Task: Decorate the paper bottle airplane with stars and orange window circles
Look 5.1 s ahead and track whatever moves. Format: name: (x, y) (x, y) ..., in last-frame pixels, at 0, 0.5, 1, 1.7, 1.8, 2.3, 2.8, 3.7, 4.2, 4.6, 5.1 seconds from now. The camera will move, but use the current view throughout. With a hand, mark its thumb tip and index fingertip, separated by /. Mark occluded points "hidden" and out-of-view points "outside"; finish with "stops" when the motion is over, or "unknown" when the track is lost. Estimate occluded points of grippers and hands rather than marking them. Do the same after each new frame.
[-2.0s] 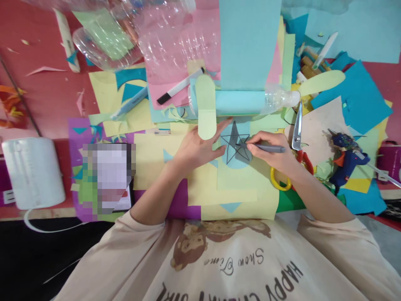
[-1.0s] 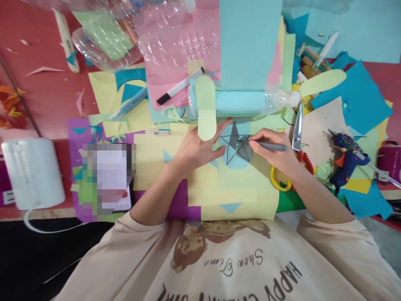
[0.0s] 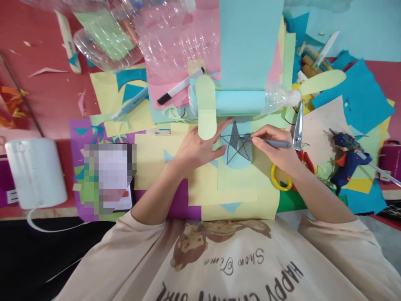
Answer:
gray marker pen: (269, 142) (267, 146) (265, 150) (267, 145) (267, 145) (267, 144) (266, 150) (269, 144) (268, 147) (267, 148) (270, 144)
right hand: (251, 139)/(253, 142) (250, 146)/(253, 151) (248, 150)/(254, 157) (249, 143)/(252, 148) (250, 142)/(252, 147) (250, 142)/(254, 145) (248, 150)/(253, 155) (252, 141)/(256, 146) (251, 147)/(255, 153) (251, 148)/(255, 153) (253, 143)/(257, 148)

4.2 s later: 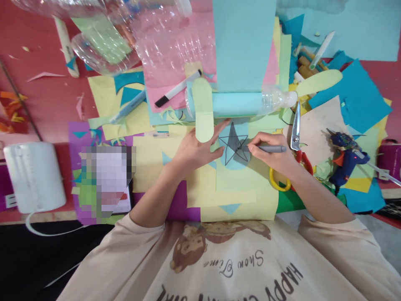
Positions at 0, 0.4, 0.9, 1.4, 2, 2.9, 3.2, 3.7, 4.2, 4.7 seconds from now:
gray marker pen: (266, 148) (265, 149) (268, 145) (267, 146) (268, 146) (269, 145) (271, 141) (259, 148) (257, 149) (257, 153)
plastic bottle airplane with paper wings: (235, 104) (235, 104) (235, 104) (235, 104) (235, 104) (235, 104) (236, 98) (235, 94) stops
right hand: (249, 148)/(253, 154) (249, 149)/(253, 154) (251, 144)/(255, 149) (250, 146)/(254, 151) (251, 145)/(255, 151) (252, 143)/(256, 150) (256, 135)/(254, 138) (245, 148)/(243, 146) (243, 151)/(243, 150) (243, 154)/(242, 155)

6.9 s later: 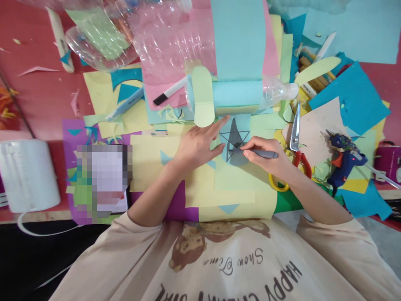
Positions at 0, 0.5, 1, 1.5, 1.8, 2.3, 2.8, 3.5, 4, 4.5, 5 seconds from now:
right hand: (243, 153)/(243, 156) (241, 160)/(244, 164) (244, 148)/(244, 149) (244, 147)/(243, 147) (244, 148)/(244, 149) (244, 156)/(246, 160) (244, 156)/(246, 160) (245, 154)/(247, 158) (246, 148)/(247, 153) (245, 145)/(245, 148) (245, 148)/(246, 153)

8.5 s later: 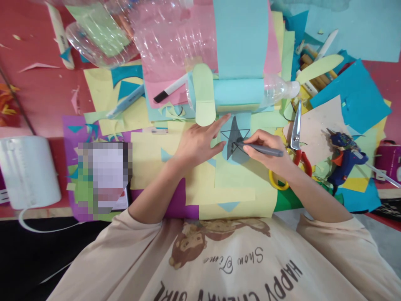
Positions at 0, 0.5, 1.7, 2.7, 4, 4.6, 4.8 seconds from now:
right hand: (243, 149)/(246, 149) (243, 150)/(246, 151) (243, 155)/(248, 158) (245, 151)/(251, 154) (244, 149)/(250, 154) (244, 148)/(247, 151) (243, 148)/(247, 151)

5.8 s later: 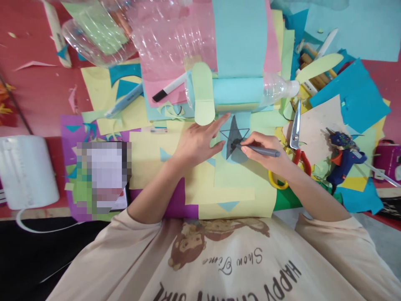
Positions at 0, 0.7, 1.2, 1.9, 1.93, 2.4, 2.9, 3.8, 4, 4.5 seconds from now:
gray marker pen: (258, 150) (271, 139) (264, 142) (264, 143) (264, 143) (265, 142) (265, 142) (269, 139) (270, 138) (267, 141)
left hand: (220, 140)/(226, 115) (218, 138)/(225, 114) (218, 137)/(226, 116) (218, 137)/(226, 116) (218, 137)/(226, 116) (218, 137)/(226, 115) (218, 137)/(226, 118) (218, 137)/(226, 120) (218, 138)/(228, 134) (219, 139)/(230, 139)
right hand: (241, 150)/(244, 153) (252, 136)/(251, 141) (245, 140)/(251, 148) (246, 141)/(253, 149) (246, 141)/(253, 149) (246, 139)/(253, 148) (247, 141)/(254, 149) (250, 138)/(256, 147) (251, 136)/(256, 144) (249, 139)/(255, 147)

